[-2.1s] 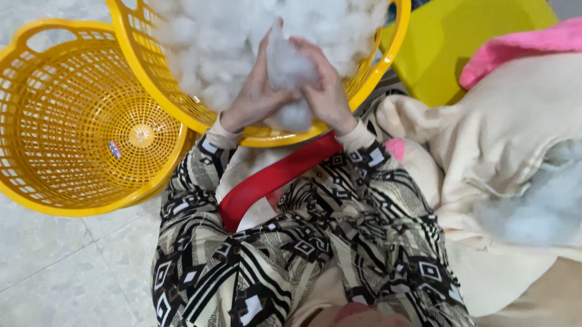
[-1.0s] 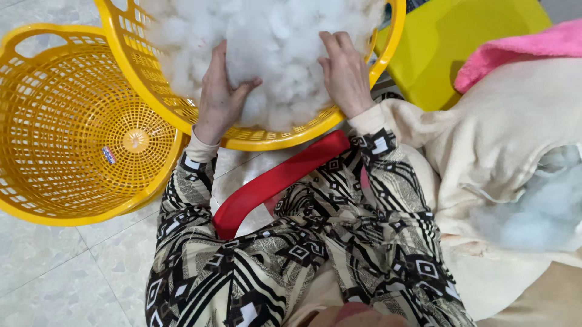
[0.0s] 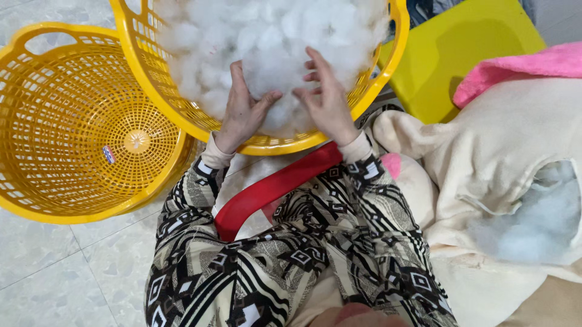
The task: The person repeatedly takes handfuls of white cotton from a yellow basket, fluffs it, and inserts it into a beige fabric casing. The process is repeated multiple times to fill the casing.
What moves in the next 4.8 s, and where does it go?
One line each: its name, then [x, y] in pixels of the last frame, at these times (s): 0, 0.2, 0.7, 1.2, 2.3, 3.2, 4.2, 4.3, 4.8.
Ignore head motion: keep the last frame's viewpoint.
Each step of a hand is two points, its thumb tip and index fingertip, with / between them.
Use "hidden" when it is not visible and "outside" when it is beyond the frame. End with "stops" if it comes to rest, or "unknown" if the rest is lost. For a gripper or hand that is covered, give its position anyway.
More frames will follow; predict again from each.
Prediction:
handful of white cotton stuffing: [277, 86] [280, 89] [298, 107] [302, 110] [289, 128] [280, 103] [294, 112] [300, 110] [293, 122]
left hand: [281, 88]/[255, 58] [275, 91]/[271, 64] [208, 61]/[209, 33] [292, 97]/[292, 72] [297, 115]/[296, 105] [240, 76]/[256, 55] [181, 7]/outside [214, 30]/outside [282, 120]/[290, 111]
right hand: [294, 90]/[307, 42] [284, 105]/[288, 72] [309, 91]/[315, 74] [304, 100]/[305, 81] [374, 75]/[367, 68] [304, 108]/[307, 98] [303, 105]/[310, 88] [307, 100]/[314, 77] [310, 83]/[314, 83]

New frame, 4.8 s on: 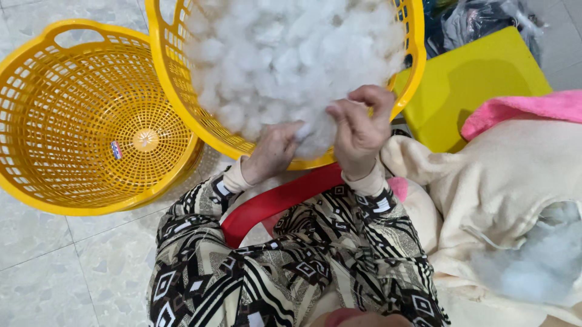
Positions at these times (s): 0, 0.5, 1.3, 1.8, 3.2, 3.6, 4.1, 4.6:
handful of white cotton stuffing: [314, 134] [290, 122] [309, 112] [301, 121] [298, 118] [303, 118] [308, 122] [295, 122]
left hand: [300, 132]/[310, 124] [276, 113]/[284, 107] [249, 73]/[237, 25] [303, 109]/[303, 90] [210, 13]/[200, 11] [241, 28]/[223, 1] [297, 117]/[301, 112] [274, 131]/[275, 81]
right hand: [338, 100]/[342, 100] [298, 80]/[306, 48] [309, 123]/[323, 85] [302, 116]/[314, 98] [315, 116]/[313, 107] [317, 116]/[319, 107] [376, 99]/[388, 103] [321, 108]/[327, 65]

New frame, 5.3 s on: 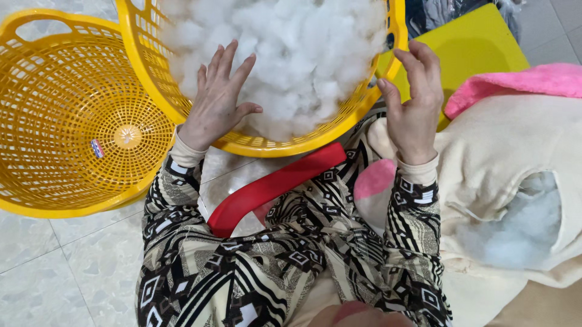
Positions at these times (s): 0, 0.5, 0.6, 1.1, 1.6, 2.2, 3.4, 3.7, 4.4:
large clump of white cotton stuffing: hidden hidden hidden hidden hidden [536, 213] [536, 213] [536, 213] [519, 216]
beige plush casing with pink ears: [491, 186] [491, 186] [491, 186] [491, 186] [491, 186] [491, 186] [498, 210] [504, 207] [491, 208]
left hand: [260, 113]/[251, 57] [256, 108]/[247, 54] [261, 106]/[251, 51] [295, 98]/[303, 40] [371, 108]/[397, 58] [515, 206]/[537, 187] [451, 206]/[475, 193] [481, 203]/[539, 202] [456, 199]/[475, 195]
right hand: [381, 82]/[397, 55] [391, 79]/[431, 45] [385, 73]/[430, 38] [454, 146]/[517, 102] [543, 260]/outside [504, 234]/[530, 224] [545, 191]/[544, 192] [551, 191]/[551, 191] [527, 187]/[541, 176]

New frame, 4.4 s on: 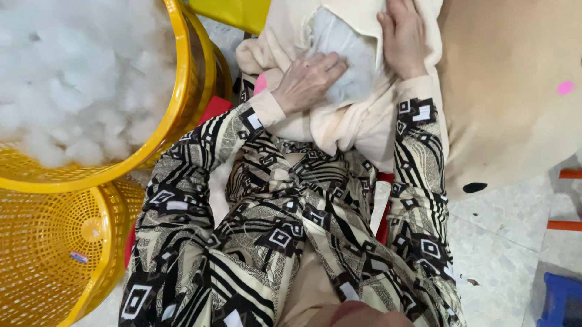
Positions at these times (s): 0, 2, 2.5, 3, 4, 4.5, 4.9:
large clump of white cotton stuffing: [347, 62] hidden [18, 56] outside outside outside outside
beige plush casing with pink ears: [346, 68] [339, 73] [329, 37] stops
right hand: [381, 17]/outside [332, 46]/outside [337, 60]/[344, 18] [74, 51]/[51, 43] [68, 59]/[62, 52] outside [35, 36]/outside

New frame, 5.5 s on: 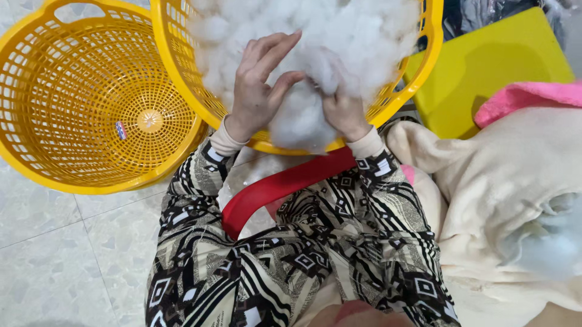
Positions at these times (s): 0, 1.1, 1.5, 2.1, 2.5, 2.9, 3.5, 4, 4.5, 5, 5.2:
large clump of white cotton stuffing: [307, 104] [315, 118] [305, 121] [306, 92] [307, 113] [300, 108] [305, 113] [302, 116] [304, 119] [313, 114] [308, 116]
left hand: [299, 82]/[301, 55] [317, 107]/[322, 94] [303, 85]/[298, 58] [307, 72]/[293, 60] [224, 45]/[223, 39] [278, 70]/[274, 35] [226, 24]/[222, 18] [294, 79]/[295, 70] [182, 22]/[174, 10] outside [250, 44]/outside
right hand: [315, 77]/[317, 52] [364, 71]/[367, 73] [350, 48]/[370, 11] [305, 109]/[339, 46] [307, 94]/[309, 83] [302, 96]/[313, 74] [316, 95]/[315, 90] [324, 95]/[321, 95] [332, 98]/[331, 96] [342, 95]/[350, 92] [335, 101]/[348, 97]

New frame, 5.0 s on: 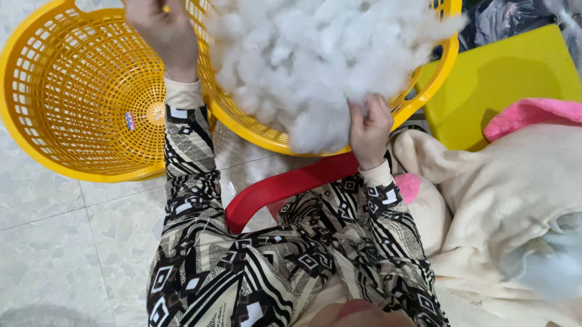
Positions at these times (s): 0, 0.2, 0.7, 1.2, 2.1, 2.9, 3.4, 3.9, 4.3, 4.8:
large clump of white cotton stuffing: [323, 120] [318, 122] [335, 121] [327, 110] [310, 116] [310, 114] [304, 119] [316, 125] [317, 126] [305, 118]
left hand: outside [267, 48]/[257, 1] [316, 119]/[325, 109] [322, 123]/[317, 57] [309, 100]/[305, 89] [305, 98]/[307, 77] [236, 49]/[237, 35] [331, 139]/[330, 81] [322, 131]/[320, 78] [306, 101]/[315, 93]
right hand: [352, 104]/[360, 101] [346, 109]/[358, 106] [402, 120]/[396, 117] [352, 77]/[356, 55] [305, 117]/[324, 83] [312, 114]/[318, 99] [311, 115]/[320, 100] [329, 112]/[331, 110] [412, 99]/[421, 83] [305, 124]/[322, 103]

